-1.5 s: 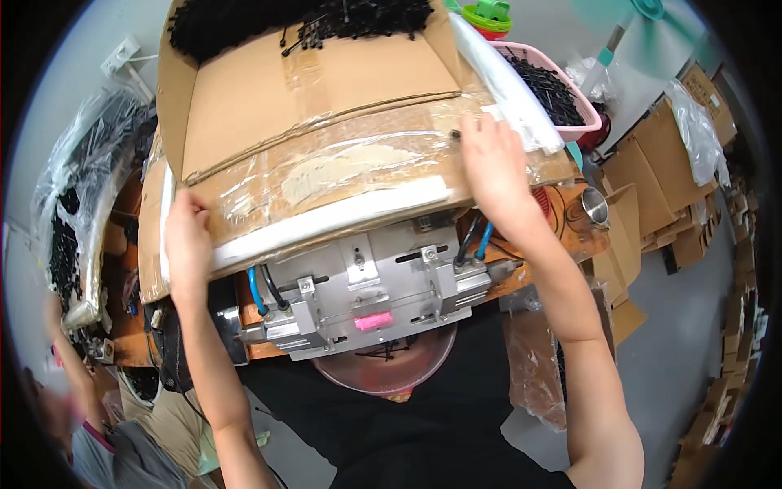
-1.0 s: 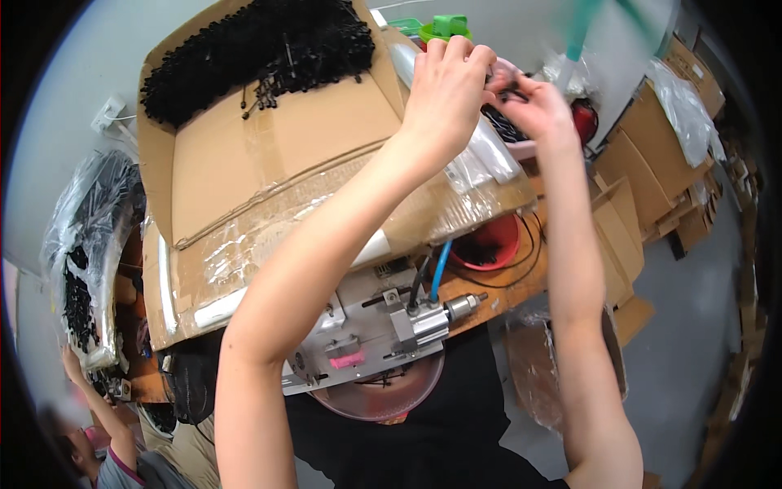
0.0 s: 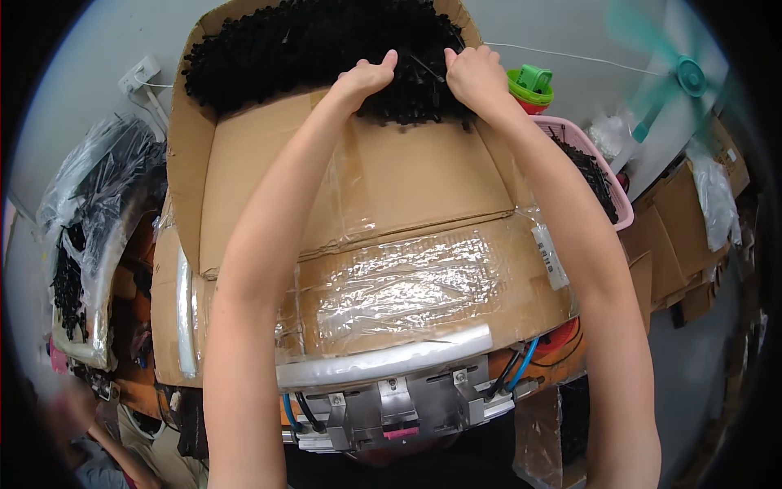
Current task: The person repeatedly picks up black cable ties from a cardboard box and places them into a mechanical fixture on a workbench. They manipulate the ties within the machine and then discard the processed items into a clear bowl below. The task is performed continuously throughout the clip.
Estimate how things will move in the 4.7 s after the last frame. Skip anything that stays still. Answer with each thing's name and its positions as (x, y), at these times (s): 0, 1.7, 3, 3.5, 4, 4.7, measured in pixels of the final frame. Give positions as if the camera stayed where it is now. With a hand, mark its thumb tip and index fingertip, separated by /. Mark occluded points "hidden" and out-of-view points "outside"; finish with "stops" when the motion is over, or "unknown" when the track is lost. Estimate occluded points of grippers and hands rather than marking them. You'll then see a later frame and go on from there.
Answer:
bunch of black cable ties: (413, 88) (365, 207) stops
black cable tie: hidden hidden (389, 418) (405, 410) hidden hidden
black cable tie: hidden hidden (554, 287) (574, 386) (405, 425) (402, 439)
black cable tie: hidden hidden (379, 306) (379, 306) (366, 357) (352, 415)
left hand: (393, 54)/(360, 59) (325, 265)/(316, 228) (395, 460)/(393, 442) (401, 452)/(406, 420) (375, 314)/(371, 301) (359, 442)/(366, 425)
right hand: (440, 54)/(465, 61) (483, 145)/(482, 140) (558, 302)/(544, 269) (543, 425)/(562, 394) (406, 452)/(404, 429) (466, 267)/(456, 252)

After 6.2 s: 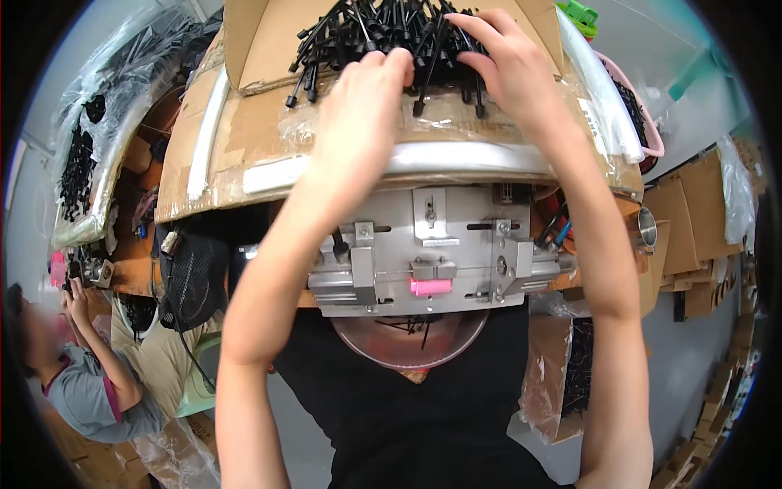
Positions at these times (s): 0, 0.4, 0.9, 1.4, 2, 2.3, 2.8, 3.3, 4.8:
black cable tie: (428, 76) (428, 76) (378, 115) (430, 280) (437, 283) hidden hidden hidden hidden
black cable tie: hidden hidden hidden (657, 85) (482, 328) (434, 286) (432, 285) (432, 285) hidden
black cable tie: hidden hidden (393, 88) (393, 88) (393, 88) (405, 89) (404, 120) (402, 158) hidden
black cable tie: hidden hidden (503, 118) (503, 118) (503, 118) (503, 118) (503, 118) (540, 66) (433, 284)
left hand: (394, 95)/(396, 75) (372, 87)/(378, 57) (344, 152)/(361, 128) (413, 338)/(429, 287) (412, 229)/(434, 169) (392, 101)/(398, 77) (428, 172)/(397, 133) (420, 182)/(407, 158) (377, 109)/(377, 83)
right hand: (470, 42)/(463, 23) (493, 102)/(485, 85) outside (704, 126)/(673, 84) (474, 334)/(485, 301) (433, 328)/(434, 290) (548, 156)/(556, 144) (573, 96)/(558, 76) (429, 327)/(432, 286)

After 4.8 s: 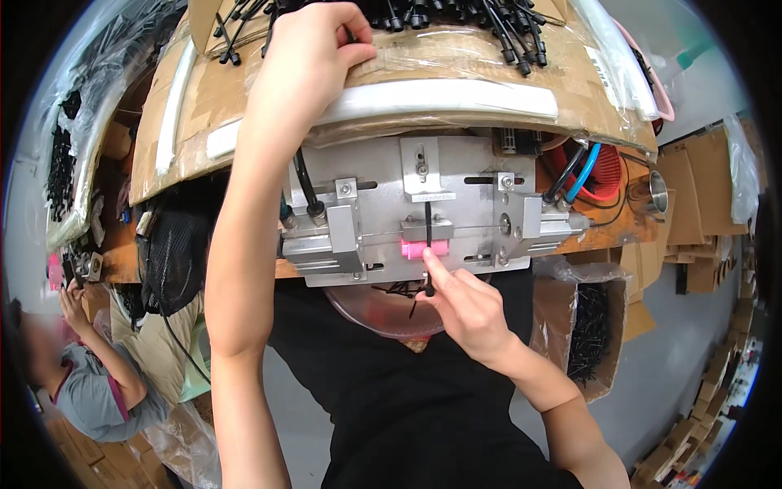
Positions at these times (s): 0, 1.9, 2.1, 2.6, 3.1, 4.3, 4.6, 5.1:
black cable tie: hidden (267, 152) (330, 181) (437, 235) (425, 270) hidden hidden hidden
black cable tie: hidden hidden hidden hidden hidden (443, 233) (602, 215) hidden
black cable tie: hidden hidden hidden hidden hidden (639, 98) (550, 124) hidden
left hand: (357, 54)/(357, 27) (287, 221)/(282, 187) (361, 289)/(349, 217) (417, 301)/(438, 244) (433, 7)/outside (447, 294)/(450, 249) (532, 250)/(575, 198) (410, 49)/(413, 42)
right hand: (426, 295)/(427, 248) (435, 297)/(432, 257) (473, 237)/(496, 192) (540, 35)/(548, 36) (498, 35)/(518, 20) (649, 177)/(642, 132) (565, 232)/(568, 211) (677, 55)/(677, 51)

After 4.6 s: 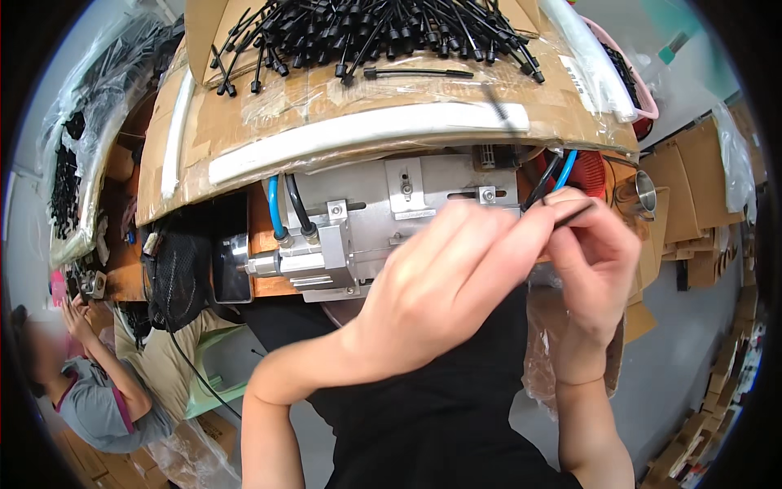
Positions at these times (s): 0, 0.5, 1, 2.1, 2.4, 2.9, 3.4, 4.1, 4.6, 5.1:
black cable tie: (418, 73) (425, 67) (350, 146) hidden hidden hidden hidden hidden hidden hidden
black cable tie: hidden hidden hidden hidden hidden hidden (428, 62) (416, 248) (412, 272) hidden
black cable tie: hidden hidden hidden hidden hidden hidden hidden (588, 3) (423, 267) (401, 273)
black cable tie: hidden hidden hidden hidden hidden hidden hidden (336, 58) (326, 70) (372, 221)
left hand: (503, 258)/(536, 205) (382, 76)/(385, 69) (333, 227)/(357, 160) (352, 108)/(363, 91) (381, 289)/(392, 228) (403, 316)/(417, 256) (419, 77)/(422, 54) (404, 312)/(416, 258) (327, 81)/(333, 58) (362, 314)/(369, 245)
right hand: (533, 238)/(534, 217) (650, 46)/(651, 43) (547, 24)/(552, 15) (416, 312)/(410, 269) (431, 317)/(430, 262) (501, 279)/(512, 237) (494, 34)/(492, 25) (605, 17)/outside (428, 312)/(425, 274) (480, 166)/(474, 117)

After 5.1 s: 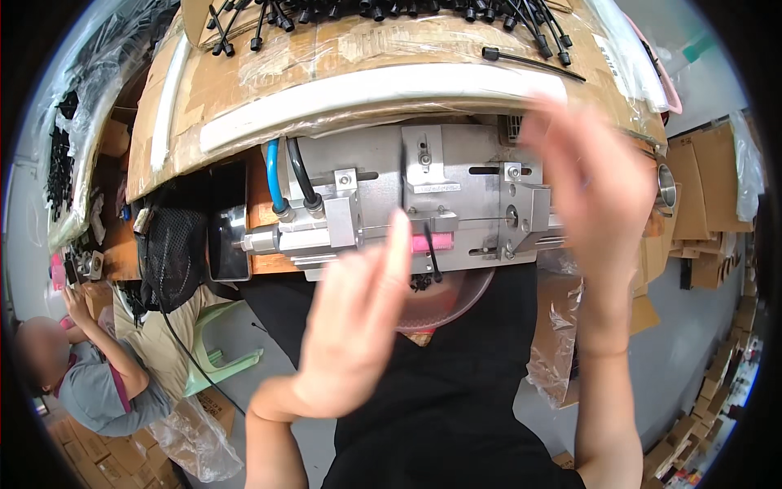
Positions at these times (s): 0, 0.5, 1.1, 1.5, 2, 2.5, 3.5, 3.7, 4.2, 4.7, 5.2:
black cable tie: (403, 189) (446, 228) hidden hidden hidden hidden hidden hidden hidden hidden hidden
black cable tie: (533, 64) (622, 88) (442, 240) (446, 242) hidden hidden hidden hidden hidden hidden hidden
black cable tie: hidden hidden hidden hidden (443, 227) (447, 246) hidden hidden hidden hidden hidden
black cable tie: hidden hidden hidden (561, 36) (675, 39) (469, 242) hidden hidden hidden hidden hidden
black cable tie: hidden hidden hidden hidden hidden hidden (604, 11) (661, 11) (441, 246) (449, 262) hidden
black cable tie: hidden hidden hidden hidden hidden hidden hidden hidden hidden (406, 145) (456, 225)
left hand: (382, 294)/(399, 218) (428, 296)/(454, 235) outside outside (424, 297)/(445, 244) (358, 127)/(371, 88) (427, 301)/(440, 247) (431, 293)/(447, 237) (365, 30)/(365, 8) (363, 212)/(385, 186) (447, 285)/(461, 240)
right hand: (529, 142)/(532, 87) (627, 165)/(625, 118) (443, 287)/(442, 250) (563, 42)/(569, 19) (711, 101)/(684, 58) (462, 294)/(468, 249) (599, 3)/(592, 1) (679, 31)/(666, 15) (442, 293)/(442, 254) (570, 62)/(593, 47) (630, 46)/(635, 42)

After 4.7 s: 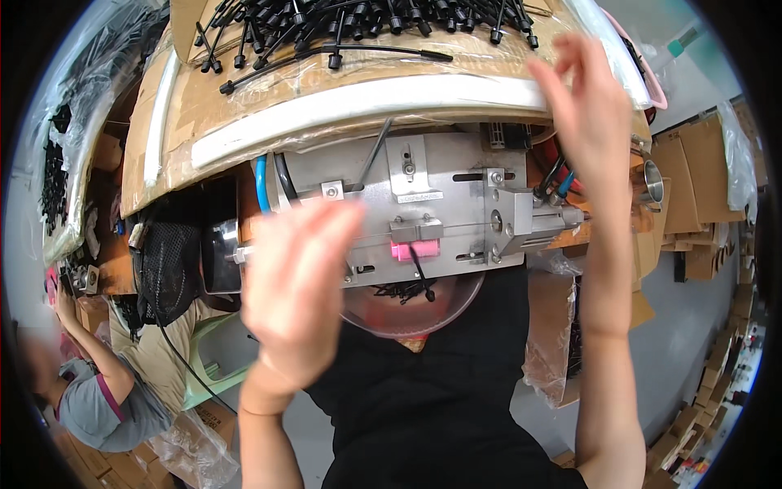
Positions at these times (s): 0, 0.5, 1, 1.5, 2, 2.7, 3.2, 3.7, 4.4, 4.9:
black cable tie: (370, 161) (430, 233) hidden hidden hidden hidden hidden hidden hidden hidden
black cable tie: (391, 50) (391, 50) (394, 45) (374, 127) (422, 232) hidden hidden hidden hidden hidden
black cable tie: hidden hidden hidden hidden (678, 100) (418, 249) hidden hidden hidden hidden
black cable tie: hidden hidden hidden hidden hidden (341, 70) (417, 236) (422, 243) hidden hidden
black cable tie: hidden hidden hidden hidden hidden hidden (512, 20) (454, 291) hidden hidden
black cable tie: hidden hidden hidden hidden hidden hidden (330, 94) (349, 120) (377, 163) (418, 234)
left hand: (335, 230)/(352, 204) (427, 293)/(435, 248) (329, 50)/(343, 33) (340, 220)/(342, 148) (422, 294)/(424, 245) (343, 79)/(341, 69) (414, 306)/(422, 251) (364, 109)/(359, 64) (400, 260)/(406, 229) (406, 304)/(417, 246)
right hand: (533, 60)/(556, 43) (595, 37)/(601, 32) (664, 51)/(671, 55) (596, 22)/(589, 10) (674, 171)/(675, 135) (417, 297)/(416, 251) (520, 30)/(524, 18) (455, 297)/(454, 264) (528, 73)/(530, 44) (514, 11)/(521, 6)

